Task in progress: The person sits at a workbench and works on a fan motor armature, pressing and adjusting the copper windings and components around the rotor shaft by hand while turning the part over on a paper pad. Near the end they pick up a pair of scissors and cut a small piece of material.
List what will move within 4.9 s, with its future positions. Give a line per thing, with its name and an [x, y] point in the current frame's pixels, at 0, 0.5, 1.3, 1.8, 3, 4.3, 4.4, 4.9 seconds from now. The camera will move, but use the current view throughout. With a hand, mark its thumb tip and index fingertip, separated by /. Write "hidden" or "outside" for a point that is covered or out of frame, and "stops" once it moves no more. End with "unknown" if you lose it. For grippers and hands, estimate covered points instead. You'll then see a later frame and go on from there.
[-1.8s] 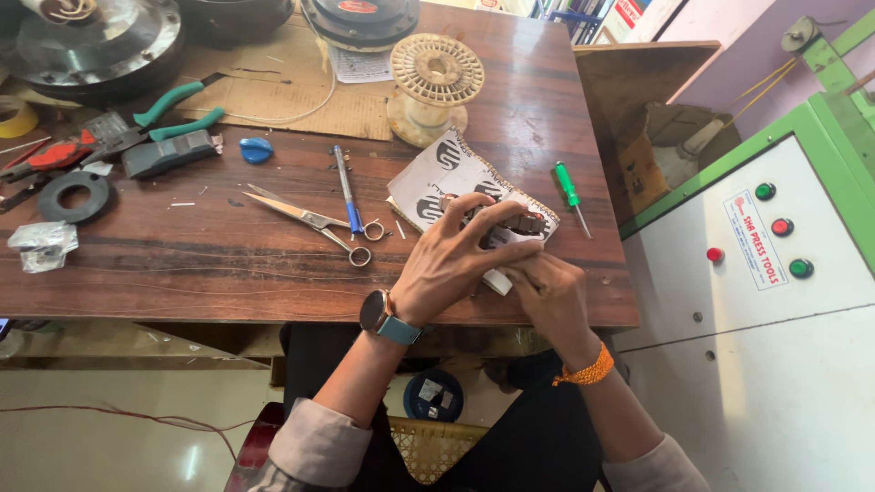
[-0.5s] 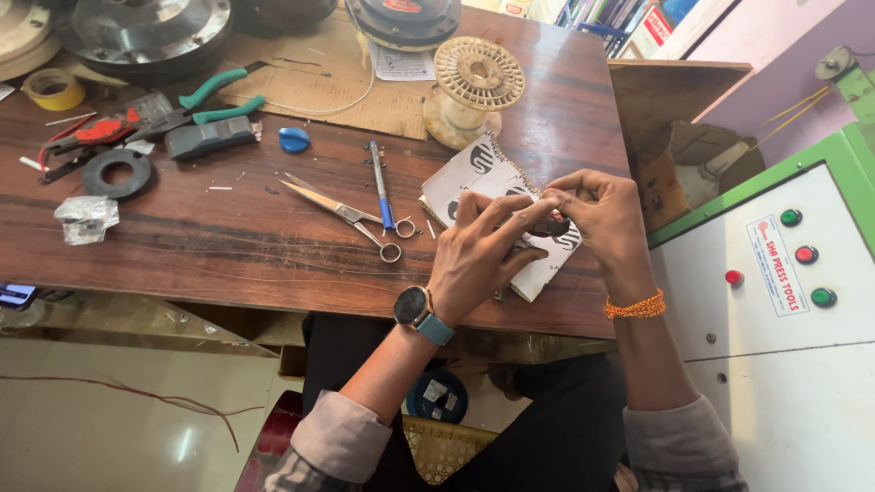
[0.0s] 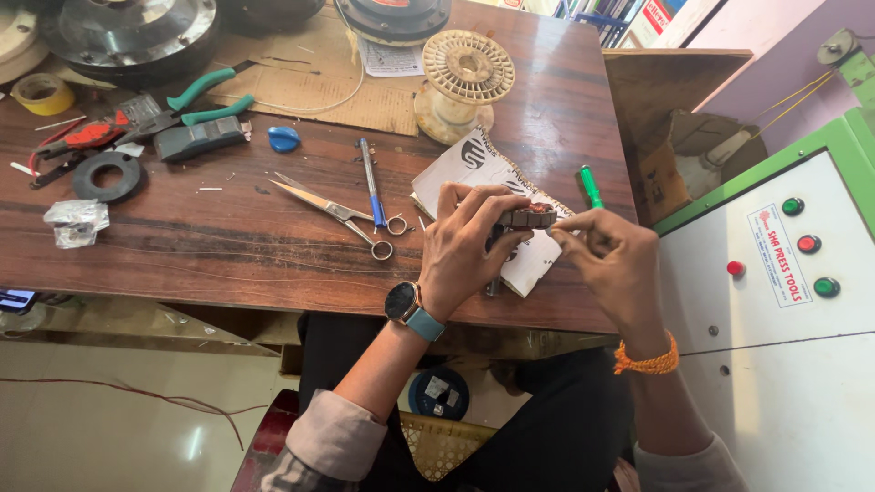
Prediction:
left hand: [528, 236]/[525, 200] [511, 261]/[554, 246] [516, 231]/[504, 230] [527, 235]/[535, 201] [533, 259]/[527, 249] [529, 235]/[534, 202] [527, 235]/[533, 204] [520, 258]/[560, 248]
right hand: [556, 235]/[560, 225] [527, 264]/[530, 253] [542, 199]/[544, 191] [548, 185]/[553, 182] [541, 283]/[537, 274] [578, 226]/[580, 220] [571, 239]/[571, 231] [529, 269]/[530, 258]

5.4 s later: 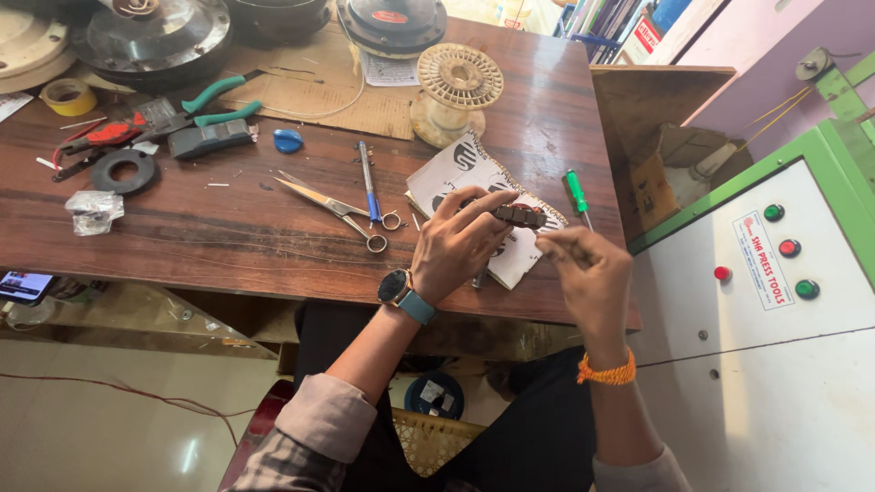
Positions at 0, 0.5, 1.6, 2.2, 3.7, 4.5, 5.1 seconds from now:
left hand: [509, 232]/[499, 228] [506, 227]/[489, 227] [507, 227]/[512, 196] [505, 228]/[511, 199] [510, 237]/[501, 234] [499, 224]/[490, 230] [513, 261]/[527, 252]
right hand: [540, 241]/[544, 235] [520, 185]/[520, 182] [535, 240]/[538, 234] [521, 259]/[520, 252] [525, 187]/[531, 184] [558, 245]/[559, 238] [533, 278]/[522, 264]

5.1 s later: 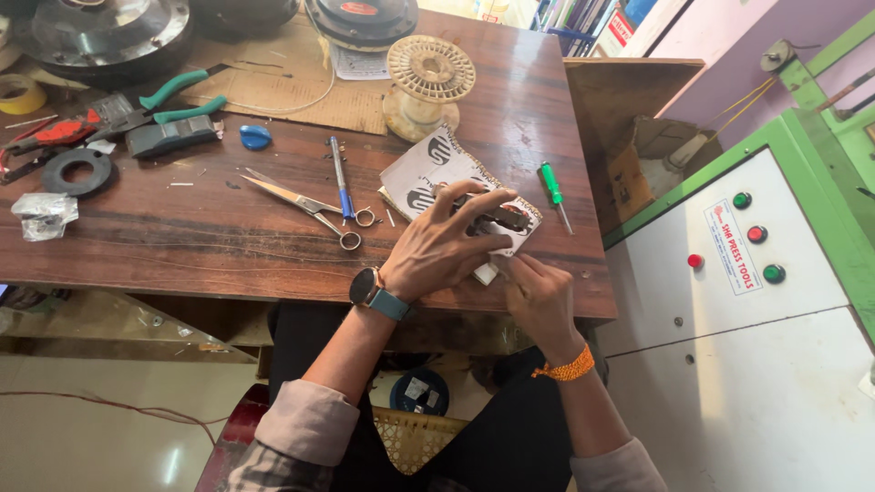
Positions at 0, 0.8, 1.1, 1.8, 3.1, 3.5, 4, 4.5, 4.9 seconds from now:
fan motor armature with copper windings: [500, 216] [487, 207] [491, 206] [483, 199] [500, 212] [496, 208] [492, 205] stops
left hand: [488, 254]/[501, 245] [477, 220]/[473, 217] [485, 222]/[466, 218] [483, 216]/[475, 180] [487, 243]/[502, 233] [484, 226]/[476, 223] [482, 223]/[475, 214] [495, 222]/[487, 184] [482, 221]/[480, 186]
right hand: [509, 270]/[497, 256] [496, 188]/[500, 182] [489, 183]/[489, 180] [480, 170]/[484, 167] [502, 254]/[503, 249] [514, 246]/[513, 240] [497, 184]/[499, 178] [509, 183]/[512, 175] [501, 229]/[503, 221]

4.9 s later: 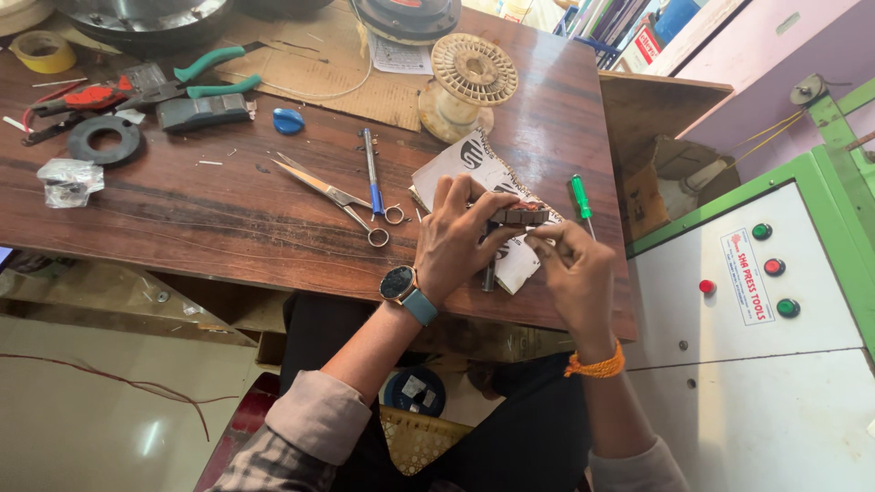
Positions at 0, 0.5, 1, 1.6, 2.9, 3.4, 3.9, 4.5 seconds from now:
fan motor armature with copper windings: [518, 216] [534, 224] [531, 219] [524, 218] [522, 216] [535, 224] [532, 220] [526, 218]
left hand: [513, 230]/[516, 195] [523, 258]/[531, 248] [529, 248]/[507, 228] [526, 232]/[501, 223] [515, 230]/[526, 198] [525, 253]/[533, 245] [519, 234]/[508, 231] [530, 242]/[531, 196]
right hand: [530, 240]/[534, 232] [529, 281]/[527, 267] [544, 220]/[550, 214] [533, 205]/[537, 201] [531, 245]/[534, 237] [541, 276]/[540, 261] [549, 210]/[556, 206] [543, 191]/[545, 185]

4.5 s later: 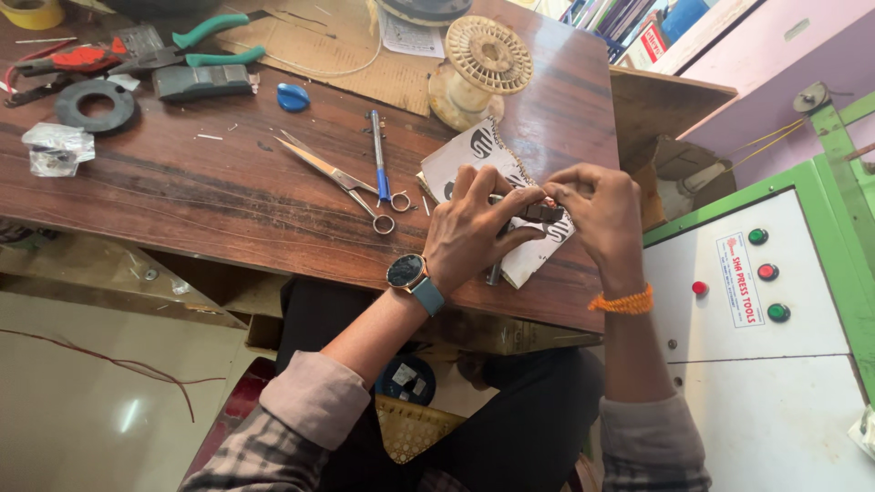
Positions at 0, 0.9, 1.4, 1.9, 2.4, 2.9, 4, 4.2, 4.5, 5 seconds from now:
left hand: [537, 236]/[542, 189] [525, 245]/[563, 240] [530, 231]/[521, 223] [535, 236]/[529, 218] [536, 230]/[538, 195] [525, 226]/[541, 198] [528, 229]/[524, 217] [540, 239]/[543, 203] [537, 231]/[537, 194] [527, 229]/[543, 201]
right hand: [551, 185]/[553, 179] [535, 263]/[534, 253] [559, 239]/[563, 232] [546, 183]/[548, 180] [571, 213]/[572, 207] [529, 253]/[531, 248] [548, 189]/[551, 187] [549, 184]/[552, 182] [573, 212]/[573, 203] [538, 241]/[541, 238]

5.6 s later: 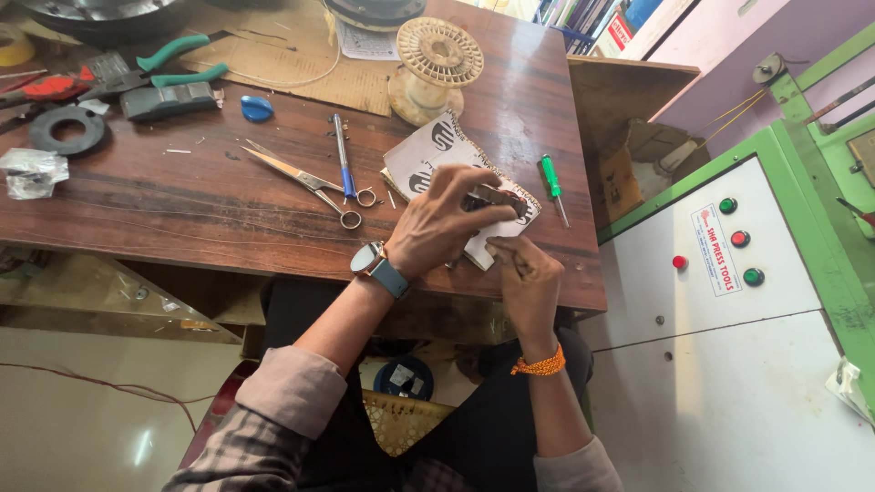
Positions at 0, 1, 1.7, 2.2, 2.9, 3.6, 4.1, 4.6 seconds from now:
left hand: [481, 221]/[508, 215] [491, 211]/[478, 205] [494, 215]/[484, 179] [488, 219]/[503, 196] [492, 219]/[478, 212] [501, 222]/[502, 178] [501, 213]/[500, 181] [491, 239]/[518, 229]
right hand: [497, 250]/[492, 238] [509, 170]/[509, 168] [511, 195]/[514, 189] [494, 240]/[496, 237] [516, 223]/[521, 221] [518, 181]/[523, 178] [517, 228]/[515, 221] [508, 249]/[504, 241]

